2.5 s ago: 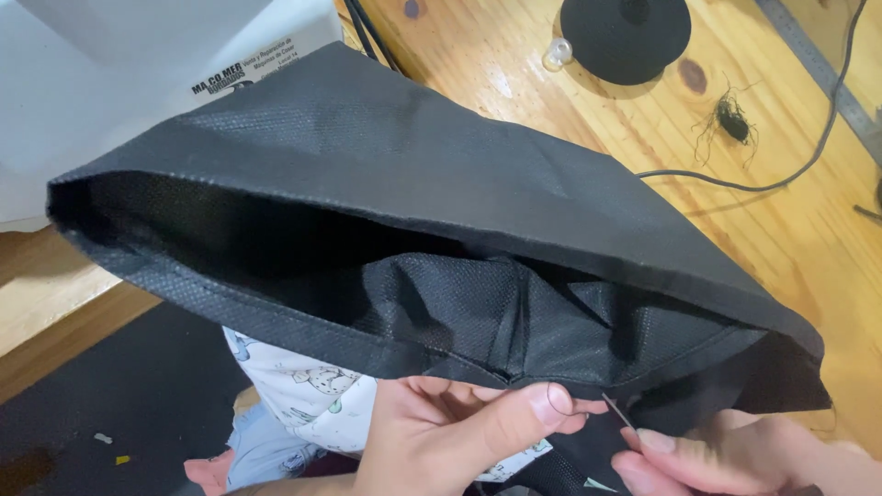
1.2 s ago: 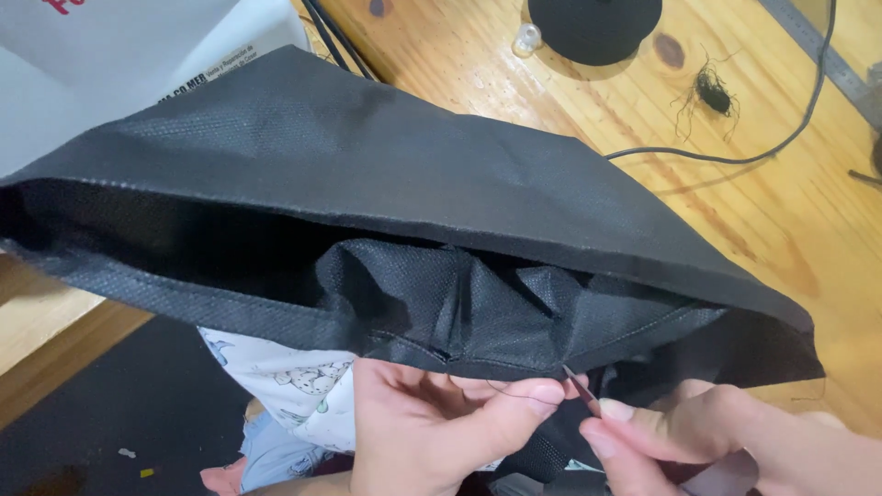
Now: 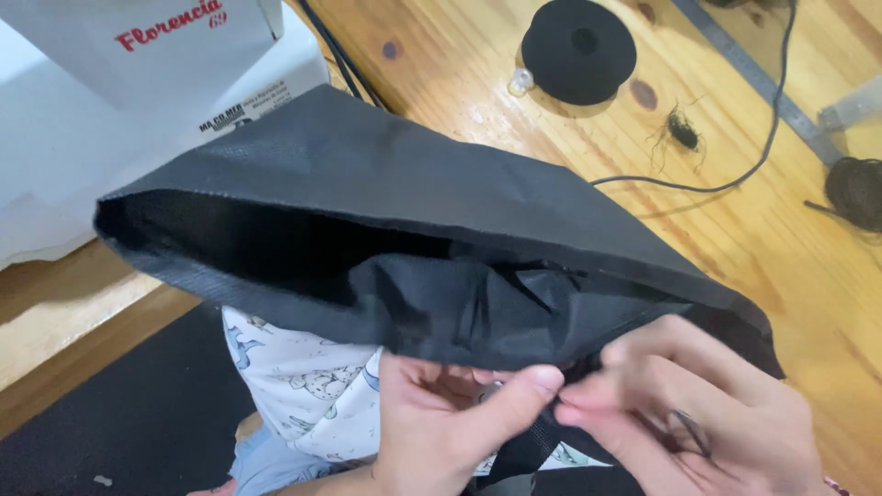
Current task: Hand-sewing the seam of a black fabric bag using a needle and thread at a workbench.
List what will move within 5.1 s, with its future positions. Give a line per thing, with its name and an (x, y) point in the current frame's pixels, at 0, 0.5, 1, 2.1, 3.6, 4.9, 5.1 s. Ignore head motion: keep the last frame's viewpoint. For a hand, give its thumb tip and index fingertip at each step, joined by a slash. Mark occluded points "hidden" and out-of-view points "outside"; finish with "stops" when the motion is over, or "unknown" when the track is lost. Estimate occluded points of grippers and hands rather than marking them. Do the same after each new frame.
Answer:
black fabric bag with dinosaur print: (434, 282) (449, 292) (476, 287) (462, 273) (440, 274) (430, 263) (426, 259)
metal scissors: (689, 434) (707, 438) (775, 467) (835, 172) (722, 439) (691, 438) (679, 453)
left hand: (554, 374)/(533, 393) (589, 389)/(581, 386) (599, 393)/(579, 373) (569, 374)/(550, 387) (498, 336)/(531, 368) (487, 365)/(477, 357) (509, 371)/(544, 398)
right hand: (560, 402)/(587, 416) (608, 406)/(610, 455) (682, 422)/(664, 458) (738, 90)/(749, 90) (637, 334)/(665, 386) (583, 369)/(581, 310) (622, 376)/(619, 330)

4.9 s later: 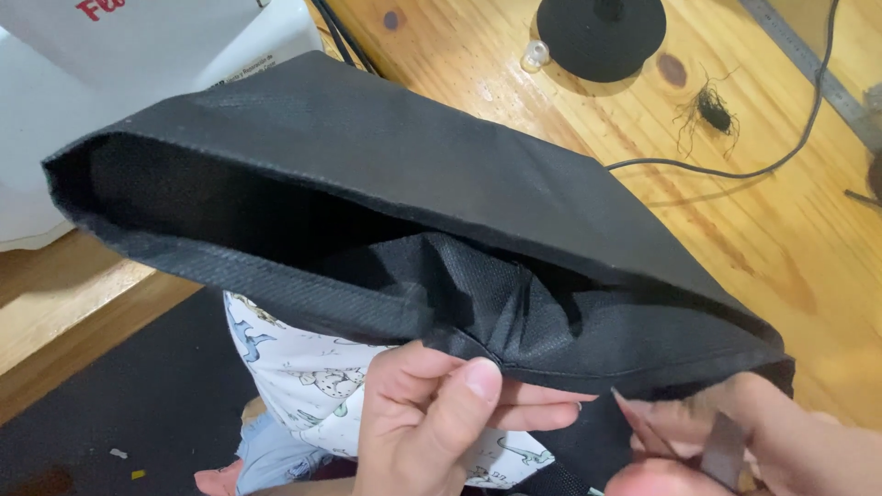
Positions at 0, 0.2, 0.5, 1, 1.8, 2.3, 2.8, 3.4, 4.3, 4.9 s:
metal scissors: (703, 455) (689, 470) (677, 455) (669, 450) (674, 473) (768, 469) (696, 466) (691, 441) (708, 462) (695, 461)
left hand: (481, 374)/(470, 365) (504, 381)/(543, 408) (513, 382)/(552, 393) (517, 396)/(552, 409) (547, 413)/(564, 358) (553, 402)/(578, 354) (550, 406)/(574, 396) (544, 404)/(548, 345) (553, 398)/(582, 390) (577, 410)/(588, 392)
right hand: (586, 375)/(587, 310) (629, 382)/(627, 332) (586, 367)/(584, 326) (609, 398)/(605, 385) (554, 301)/(550, 359) (704, 443)/(712, 486) (498, 407)/(497, 348) (416, 400)/(524, 438) (511, 347)/(522, 273) (493, 406)/(470, 332)

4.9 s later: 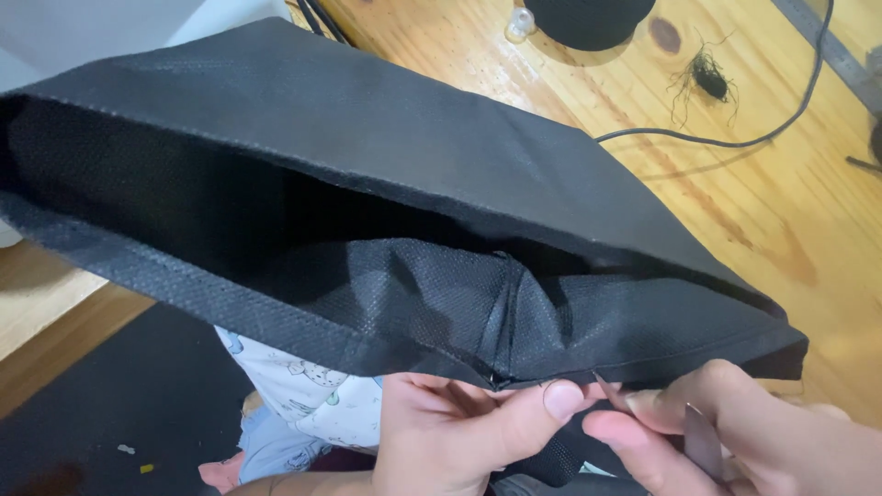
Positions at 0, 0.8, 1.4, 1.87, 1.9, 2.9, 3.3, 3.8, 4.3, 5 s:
black fabric bag with dinosaur print: (400, 234) (406, 225) (410, 229) (401, 227) (401, 228) (441, 244) (448, 254) (423, 238) (423, 233) (422, 248)
metal scissors: (697, 444) (682, 434) (686, 423) (682, 434) (682, 436) (665, 406) (819, 481) (652, 405) (659, 413) (782, 431)
left hand: (575, 395)/(586, 377) (574, 378)/(590, 362) (571, 376)/(583, 340) (574, 390)/(590, 369) (574, 390)/(590, 371) (589, 378)/(598, 356) (582, 375)/(577, 335) (564, 368)/(566, 359) (568, 377)/(578, 367) (567, 375)/(575, 368)
right hand: (490, 394)/(464, 319) (614, 429)/(656, 407) (592, 425)/(631, 416) (543, 296)/(596, 277) (538, 295)/(593, 276) (575, 424)/(614, 381) (670, 462)/(697, 454) (574, 417)/(601, 377) (570, 416)/(618, 398) (682, 445)/(683, 423)

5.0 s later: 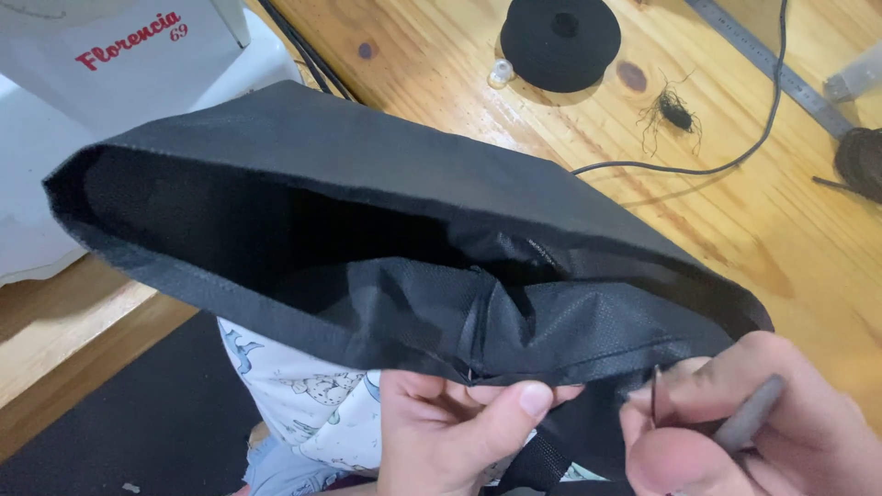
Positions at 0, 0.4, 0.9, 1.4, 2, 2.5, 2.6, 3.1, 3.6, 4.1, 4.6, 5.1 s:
black fabric bag with dinosaur print: (413, 276) (406, 270) (405, 268) (407, 265) (397, 263) (392, 263) (390, 263) (395, 271) (430, 286) (469, 290) (472, 264) (464, 273)
metal scissors: (730, 430) (648, 436) (647, 430) (646, 431) (714, 440) (712, 450) (714, 450) (712, 416) (727, 389) (657, 371) (673, 360) (693, 346)
left hand: (546, 389)/(555, 383) (533, 398)/(531, 401) (545, 401)/(557, 385) (548, 402)/(561, 389) (546, 389)/(562, 377) (536, 385)/(551, 370) (538, 383)/(547, 365) (546, 395)/(529, 361) (564, 433)/(594, 313) (497, 390)/(491, 323) (527, 383)/(536, 312) (558, 399)/(544, 329)
right hand: (641, 445)/(651, 430) (563, 454)/(604, 428) (557, 443)/(604, 426) (555, 437)/(607, 420) (621, 450)/(650, 456) (617, 446)/(642, 416) (602, 444)/(631, 399) (573, 372)/(572, 345) (641, 366)/(621, 351) (578, 364)/(569, 341) (551, 390)/(543, 354) (618, 342)/(615, 349)

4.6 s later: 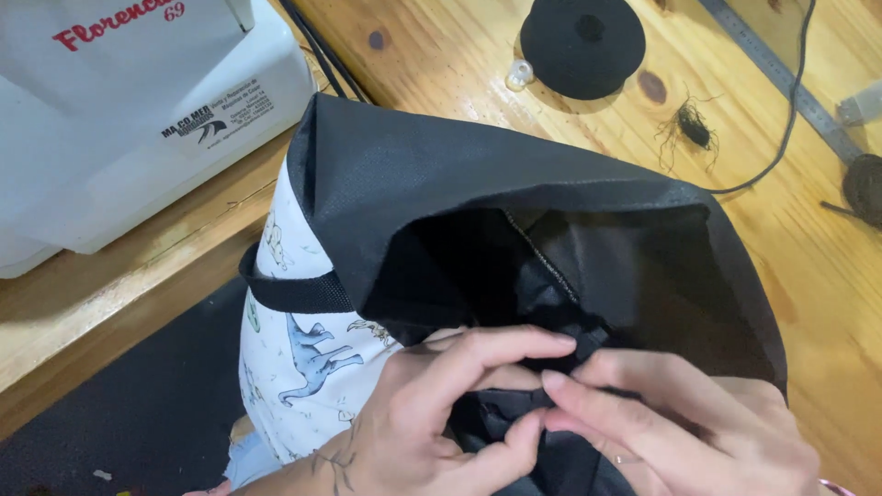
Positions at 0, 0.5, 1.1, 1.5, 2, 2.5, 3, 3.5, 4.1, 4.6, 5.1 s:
black fabric bag with dinosaur print: (489, 282) (483, 293) (511, 295) (497, 297) (515, 284) (527, 274) (526, 272) (504, 256) (498, 248) (496, 255) (501, 248)
metal scissors: (692, 391) (719, 384) (746, 458) (688, 415) (712, 443) (661, 465) (650, 450) (629, 430) (630, 409) (611, 421) (612, 423)
left hand: (548, 415)/(562, 342) (581, 432)/(567, 359) (611, 437)/(616, 375) (572, 410)/(596, 374) (577, 411)/(583, 340) (585, 415)/(588, 394) (576, 404)/(579, 380) (540, 372)/(550, 347) (534, 378)/(544, 346) (560, 390)/(547, 358) (562, 388)/(555, 351)
right hand: (563, 413)/(559, 379) (644, 376)/(634, 378) (626, 434)/(631, 424) (708, 376)/(652, 373) (658, 442)/(665, 422) (601, 380)/(590, 354) (559, 386)/(559, 379) (597, 435)/(616, 431) (623, 419)/(609, 398) (615, 435)/(583, 397) (664, 378)/(641, 432)

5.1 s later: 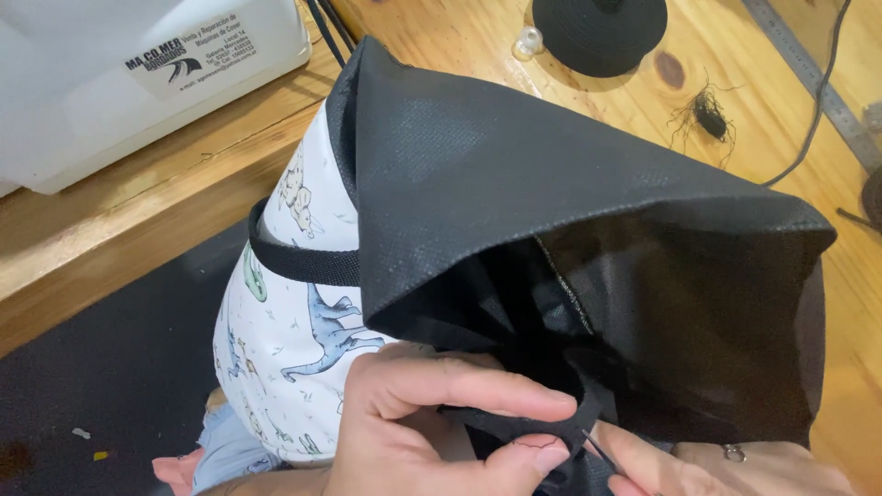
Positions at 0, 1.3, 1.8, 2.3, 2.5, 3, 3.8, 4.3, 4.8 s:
black fabric bag with dinosaur print: (517, 255) (514, 248) (511, 246) (511, 253) (517, 251) (506, 248) (502, 253) stops
metal scissors: (613, 463) (621, 469) (620, 466) (611, 462) (615, 462) (604, 461) (641, 486) (687, 485) outside
left hand: (567, 450)/(565, 399) (524, 418)/(561, 377) (523, 419)/(563, 383) (524, 426)/(564, 385) (533, 429)/(566, 387) (518, 417)/(561, 375) (512, 413)/(557, 373) (533, 460)/(557, 399) (521, 440)/(552, 390)
right hand: (682, 425)/(646, 479) (733, 450)/(725, 478) (614, 483)/(590, 441) (633, 465)/(605, 416) (632, 476)/(609, 414) (615, 468)/(590, 399) (611, 462)/(594, 426) (645, 467)/(632, 487) (581, 428)/(564, 426)

